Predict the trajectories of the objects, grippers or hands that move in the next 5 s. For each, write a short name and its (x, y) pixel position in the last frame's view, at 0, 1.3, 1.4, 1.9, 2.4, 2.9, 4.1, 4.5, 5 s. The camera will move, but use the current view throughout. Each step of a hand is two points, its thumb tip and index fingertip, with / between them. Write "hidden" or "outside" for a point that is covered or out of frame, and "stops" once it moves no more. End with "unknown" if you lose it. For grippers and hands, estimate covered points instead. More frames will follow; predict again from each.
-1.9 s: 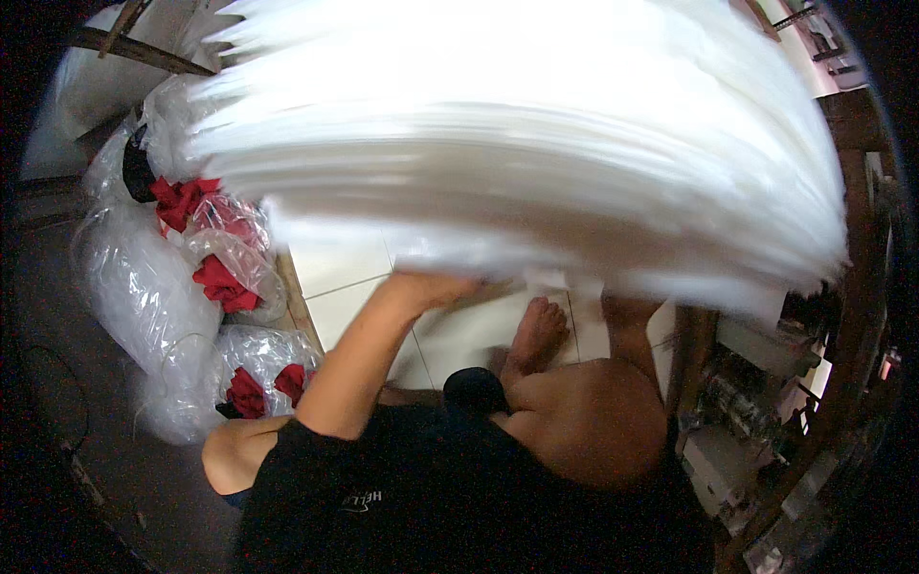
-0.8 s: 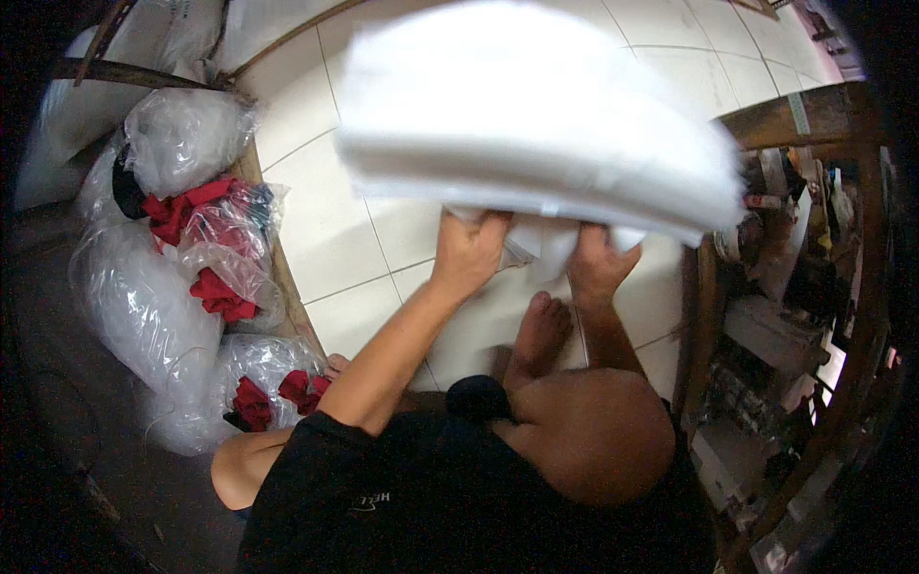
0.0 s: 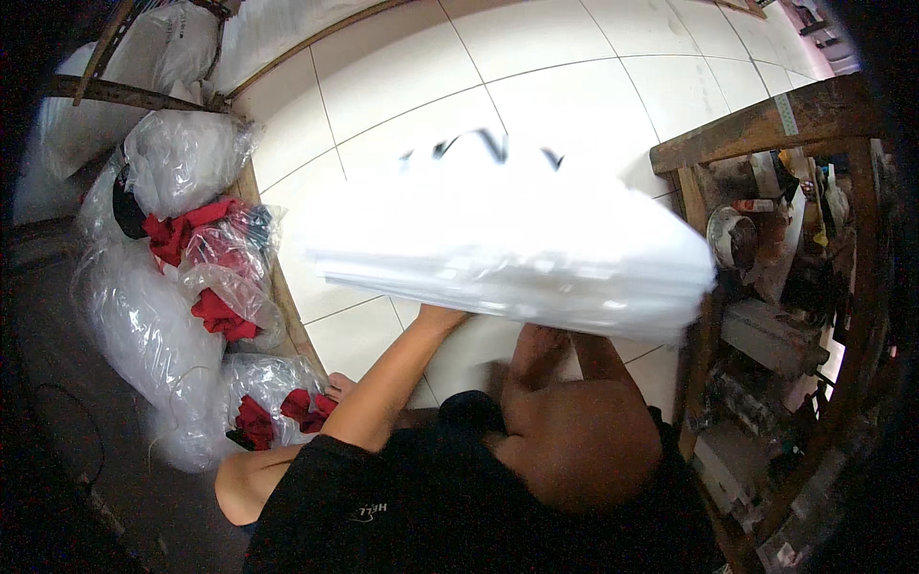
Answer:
stack of white plastic bags: (510, 237) (528, 202) (522, 174) (516, 145) (525, 159) (517, 171) (474, 218) (507, 215) (523, 131)
left hand: (483, 261)/(479, 242) (506, 281)/(493, 242) (501, 266)/(488, 234) (495, 269)/(499, 246) (476, 274)/(474, 255) (477, 259)/(480, 242) (486, 265)/(487, 242) (483, 262)/(479, 239) (440, 181)/(431, 164)
right hand: (603, 275)/(592, 245) (578, 250)/(588, 231) (577, 236)/(588, 217) (602, 247)/(589, 223) (615, 253)/(614, 231) (623, 253)/(621, 225) (585, 324)/(586, 294) (588, 296)/(587, 268) (615, 184)/(615, 165)

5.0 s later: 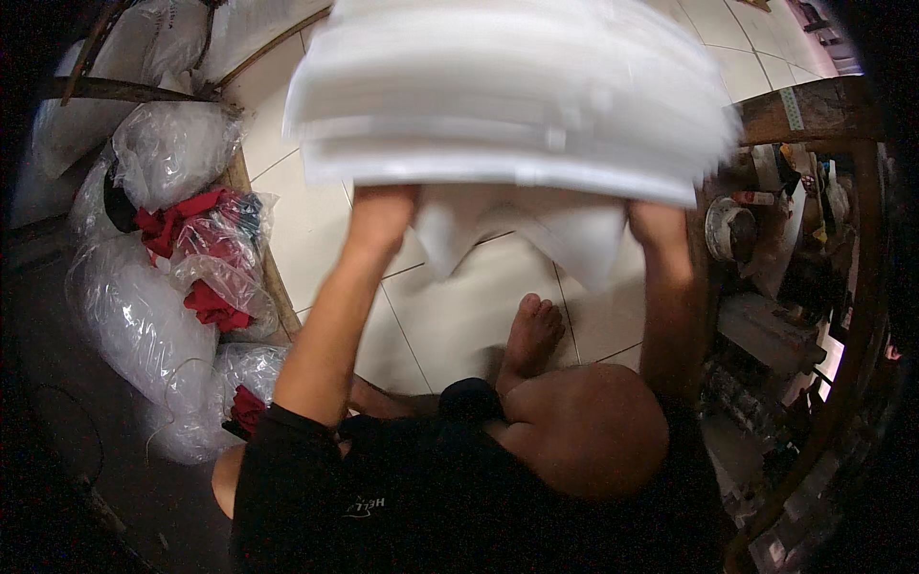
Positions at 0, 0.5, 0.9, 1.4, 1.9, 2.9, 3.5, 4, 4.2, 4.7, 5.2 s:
stack of white plastic bags: (510, 115) (488, 166) (486, 169) stops
left hand: (423, 169)/(414, 152) (414, 156)/(399, 164) (450, 289)/(428, 236) (446, 275)/(425, 235) (446, 276)/(426, 239) (454, 268)/(450, 239) (452, 258)/(449, 250) (468, 268)/(462, 260) (468, 268)/(462, 260) (469, 268)/(470, 253) (468, 268)/(471, 255)
right hand: (606, 169)/(606, 150) (552, 147)/(570, 146) (553, 146)/(580, 137) (571, 272)/(577, 232) (573, 258)/(575, 230) (547, 253)/(539, 235) (529, 250)/(524, 242) (530, 259)/(523, 252) (531, 262)/(524, 255) stops

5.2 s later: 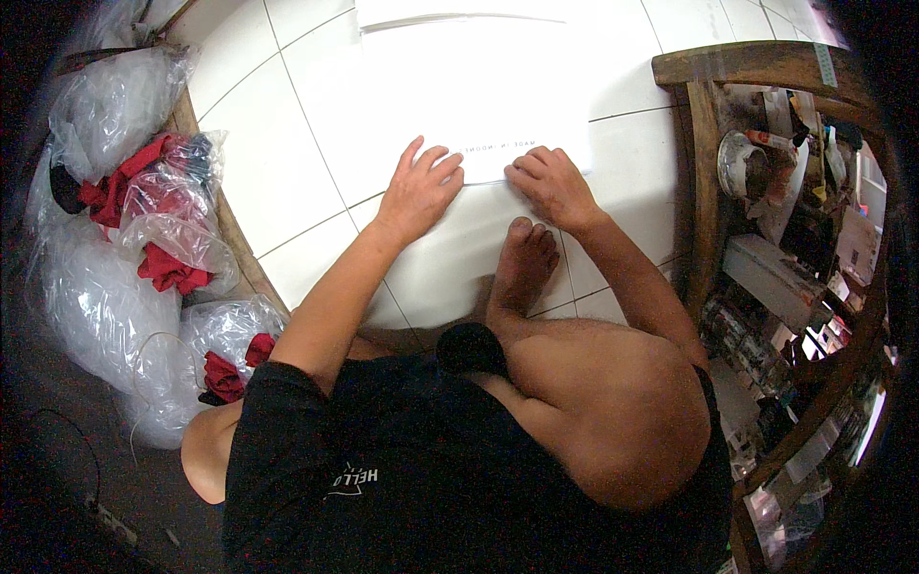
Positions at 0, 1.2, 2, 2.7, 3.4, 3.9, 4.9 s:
left hand: (453, 188)/(457, 173) (454, 182)/(456, 177) (453, 182)/(456, 170) (457, 172)/(456, 163) (472, 216)/(477, 184) (472, 218)/(475, 189) (465, 222)/(476, 185)
right hand: (526, 189)/(513, 172) (516, 181)/(509, 169) (512, 179)/(509, 171) (515, 171)/(511, 162) (510, 175)/(509, 168) (514, 181)/(511, 172) (512, 173)/(510, 166)

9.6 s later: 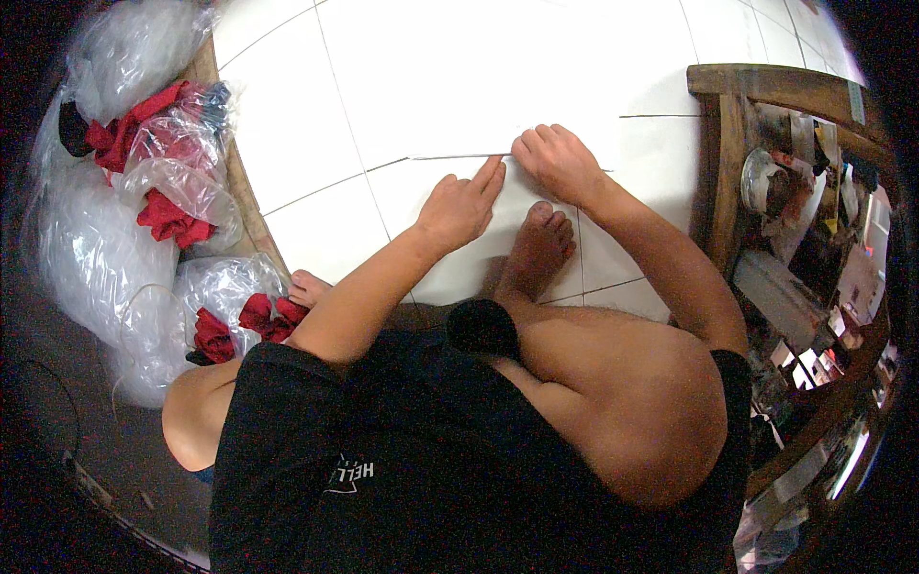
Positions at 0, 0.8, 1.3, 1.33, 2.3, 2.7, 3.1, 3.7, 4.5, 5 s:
left hand: (481, 209)/(496, 168) (442, 176)/(418, 147) (441, 168)/(425, 139) (441, 169)/(426, 140) (455, 89)/(430, 87) (433, 71)/(422, 77) (441, 79)/(428, 77) (485, 166)/(494, 121) (531, 151)/(539, 107) (536, 171)/(551, 134)
right hand: (530, 157)/(530, 154) (585, 182)/(605, 140) (590, 176)/(602, 139) (590, 176)/(603, 141) (596, 107)/(616, 102) (598, 90)/(611, 83) (588, 82)/(599, 68) (444, 139)/(455, 89) (553, 111)/(565, 67) (447, 51)/(411, 21)

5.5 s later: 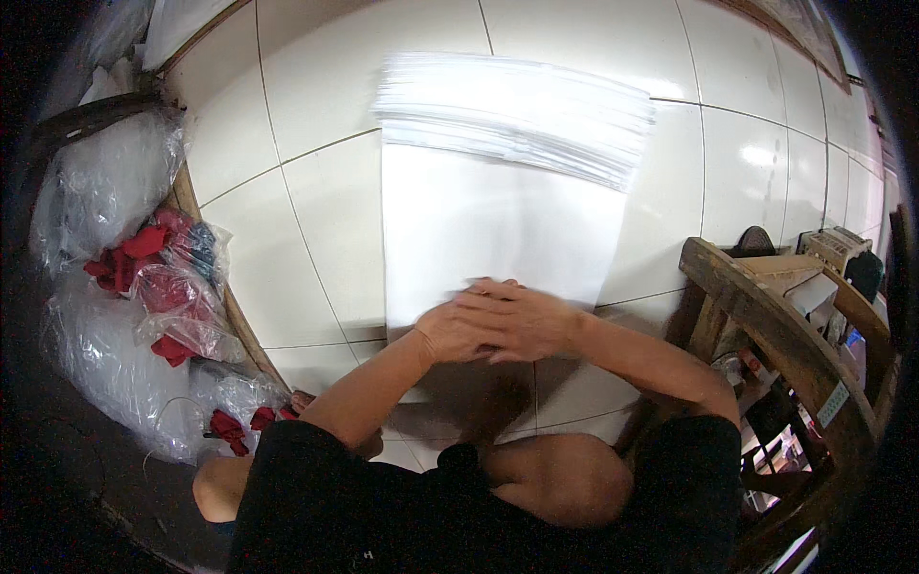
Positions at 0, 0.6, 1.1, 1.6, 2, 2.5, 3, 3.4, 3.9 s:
stack of white plastic bags: (503, 194) (503, 194) (500, 191) (504, 195) (504, 199) (541, 230) (552, 240) (507, 247) (542, 223)
left hand: (499, 348)/(519, 314) (498, 336)/(516, 299) (425, 165)/(374, 147) (428, 139)/(383, 125) (437, 132)/(433, 131) (304, 262)/(313, 211) (316, 352)/(303, 324) (403, 337)/(395, 300) (426, 355)/(426, 330)
right hand: (489, 345)/(450, 312) (564, 169)/(565, 128) (589, 175)/(625, 169) (599, 165)/(623, 161) (605, 148)/(600, 144) (751, 306)/(743, 242) (715, 425)/(761, 366) (576, 384)/(608, 353) (559, 358)/(606, 330)

